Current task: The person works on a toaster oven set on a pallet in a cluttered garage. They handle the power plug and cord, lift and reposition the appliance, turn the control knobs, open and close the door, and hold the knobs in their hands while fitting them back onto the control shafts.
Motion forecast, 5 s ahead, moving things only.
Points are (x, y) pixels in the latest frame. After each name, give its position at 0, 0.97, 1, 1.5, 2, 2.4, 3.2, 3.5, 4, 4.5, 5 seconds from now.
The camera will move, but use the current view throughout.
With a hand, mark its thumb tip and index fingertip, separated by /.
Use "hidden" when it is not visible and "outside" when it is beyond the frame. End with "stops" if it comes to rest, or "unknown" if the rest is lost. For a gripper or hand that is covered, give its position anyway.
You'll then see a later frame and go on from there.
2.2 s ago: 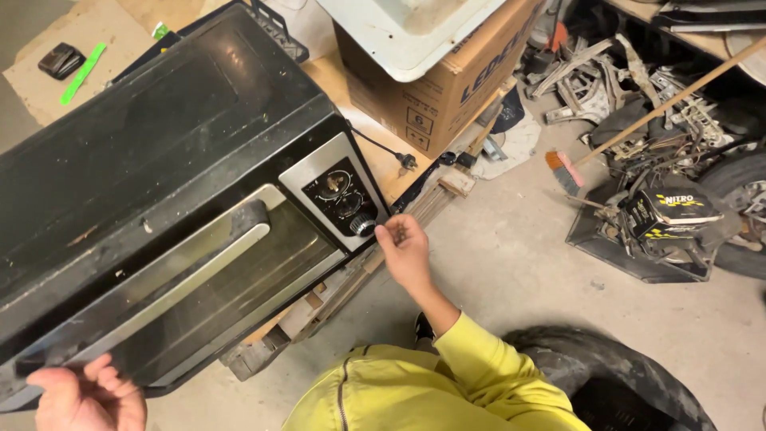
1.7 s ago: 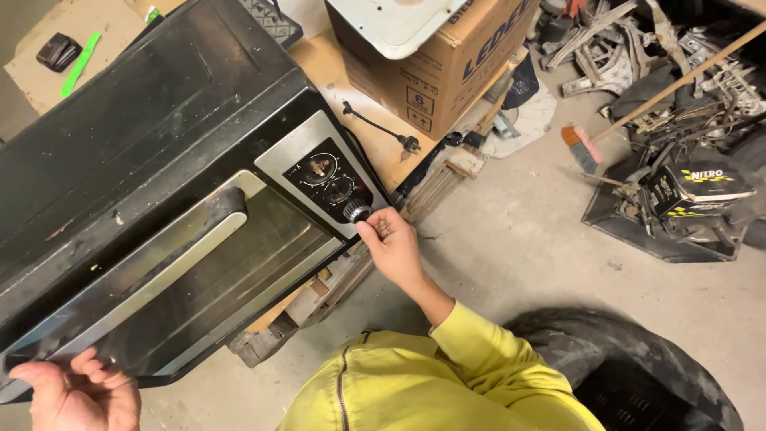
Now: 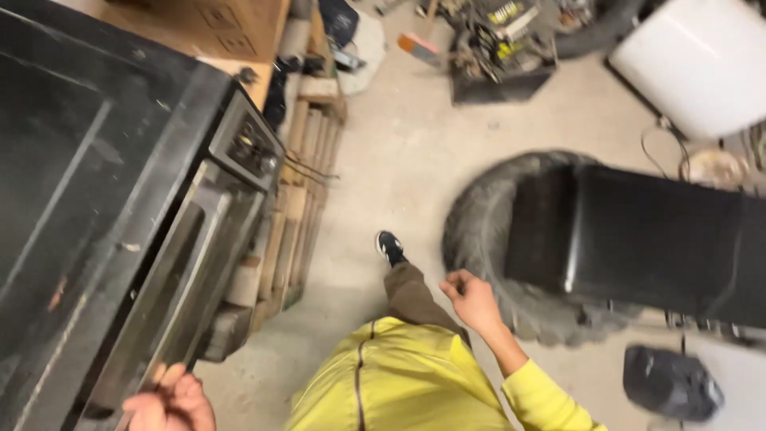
black toaster oven: (102, 227) hidden hidden hidden hidden hidden hidden hidden hidden hidden (175, 151)
right hand: (445, 289)/(452, 285) outside outside outside outside outside outside outside outside outside outside

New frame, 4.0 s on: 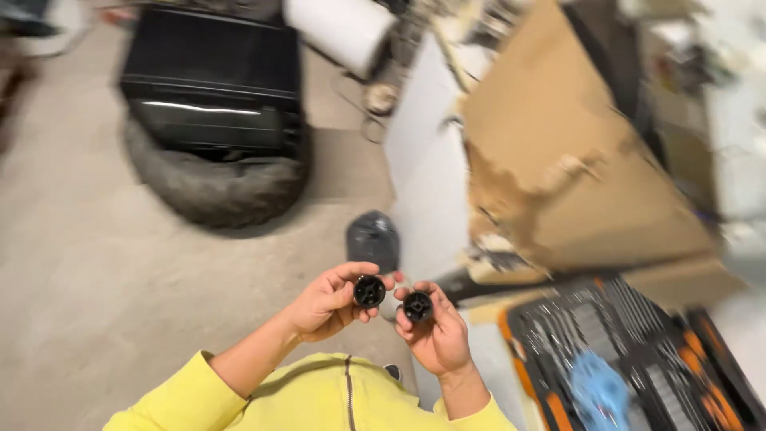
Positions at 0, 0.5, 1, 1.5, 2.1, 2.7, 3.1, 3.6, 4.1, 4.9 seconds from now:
black knob with ribbed silver rim: (369, 291) (207, 265) (100, 168) outside outside outside outside outside outside outside
black knob with ribbed silver rim: (416, 305) (257, 244) (132, 138) outside outside outside outside outside outside outside
left hand: (348, 286)/(374, 267) (205, 282)/(221, 243) (118, 198)/(122, 168) outside outside outside outside outside outside outside
right hand: (439, 295)/(421, 286) (292, 223)/(271, 227) (183, 135)/(157, 143) (33, 61)/(11, 56) outside outside outside outside outside outside

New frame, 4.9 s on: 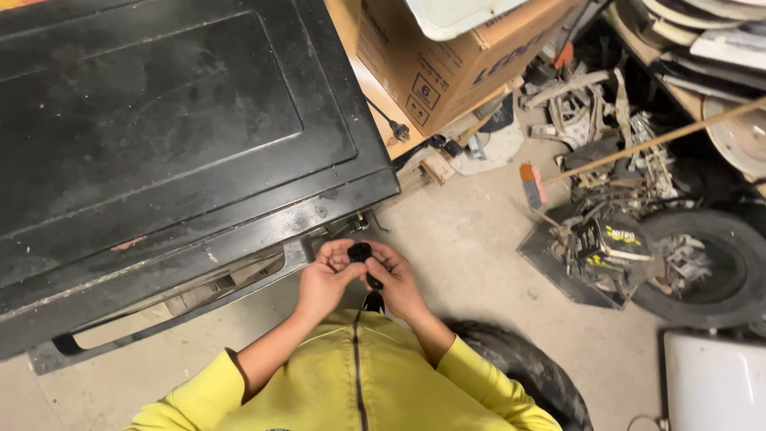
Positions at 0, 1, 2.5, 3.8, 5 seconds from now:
black knob with ribbed silver rim: (359, 251) hidden hidden (324, 213) (321, 208)
black knob with ribbed silver rim: (375, 279) (364, 253) (341, 238) (338, 237) (324, 240)
left hand: (360, 266)/(353, 245) (342, 241)/(348, 250) (338, 225)/(347, 241) (200, 265)/(191, 261) (216, 270)/(207, 255)
right hand: (370, 259)/(361, 245) (364, 230)/(357, 232) (340, 215)/(333, 224) (341, 207)/(331, 220) (336, 207)/(318, 221)

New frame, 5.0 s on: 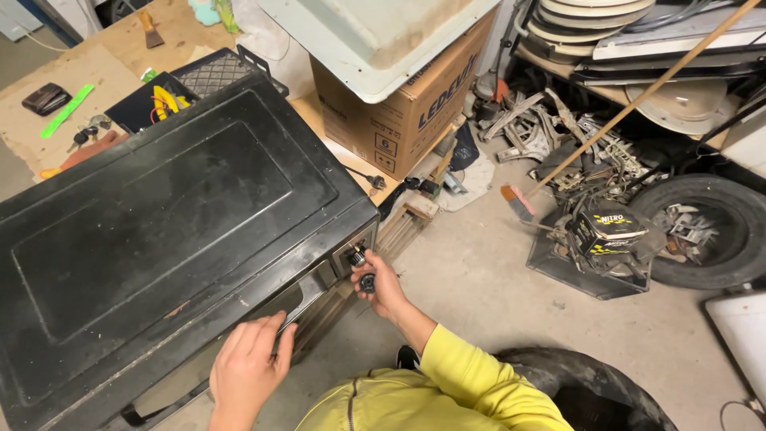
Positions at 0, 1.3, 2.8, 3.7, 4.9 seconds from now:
black knob with ribbed silver rim: (367, 283) (369, 280) (374, 267) (365, 252) (361, 250)
right hand: (368, 250)/(357, 268) (372, 248)/(359, 267) (381, 279)/(383, 256) (367, 265)/(374, 244) (361, 258)/(369, 240)

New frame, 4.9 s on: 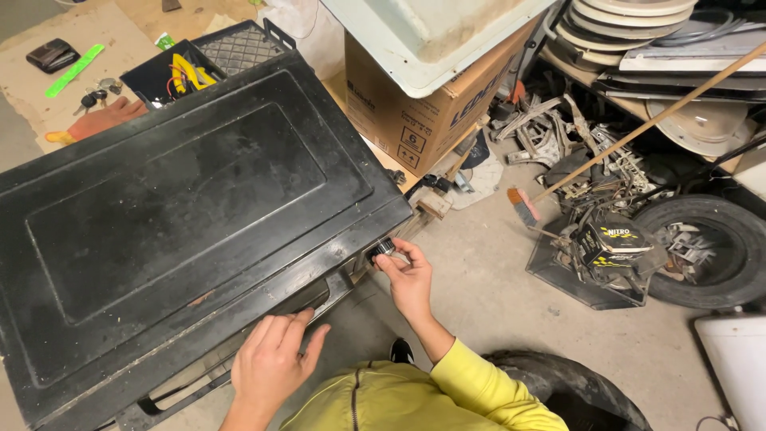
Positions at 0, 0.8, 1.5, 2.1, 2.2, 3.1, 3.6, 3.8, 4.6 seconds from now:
left hand: (323, 326)/(309, 310) (318, 323)/(309, 309) (315, 320)/(305, 309) (314, 320)/(304, 307) (314, 320)/(304, 308) (313, 319)/(304, 307) (311, 320)/(300, 307) stops
right hand: (382, 257)/(391, 240) (383, 252)/(385, 249) (394, 241)/(370, 261) (396, 243)/(378, 259) (393, 242)/(383, 257) (386, 248)/(379, 260) (366, 269)/(384, 248) (374, 256)/(384, 250) (365, 259)/(377, 253)

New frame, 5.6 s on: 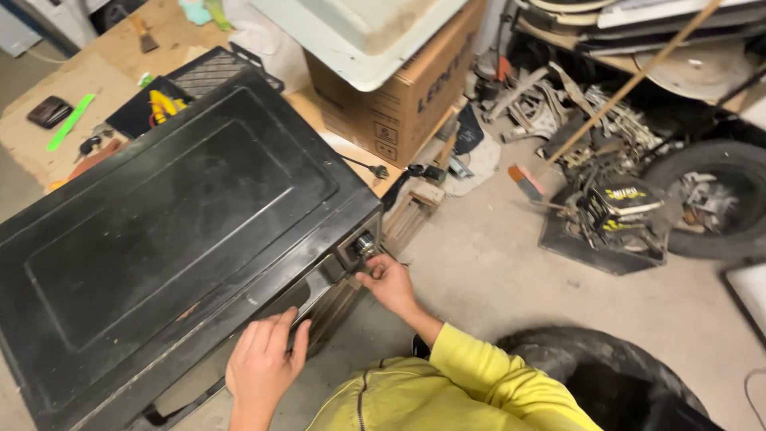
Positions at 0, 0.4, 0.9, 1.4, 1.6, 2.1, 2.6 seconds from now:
black knob with ribbed silver rim: (369, 254) (365, 254) (362, 257) (365, 263) (365, 263) (353, 262) (351, 264)
left hand: (305, 320)/(293, 308) (301, 323)/(289, 311) (299, 326)/(285, 315) (298, 329)/(284, 319) (299, 329)/(285, 320) (293, 329)/(278, 319) (290, 328)/(274, 319)

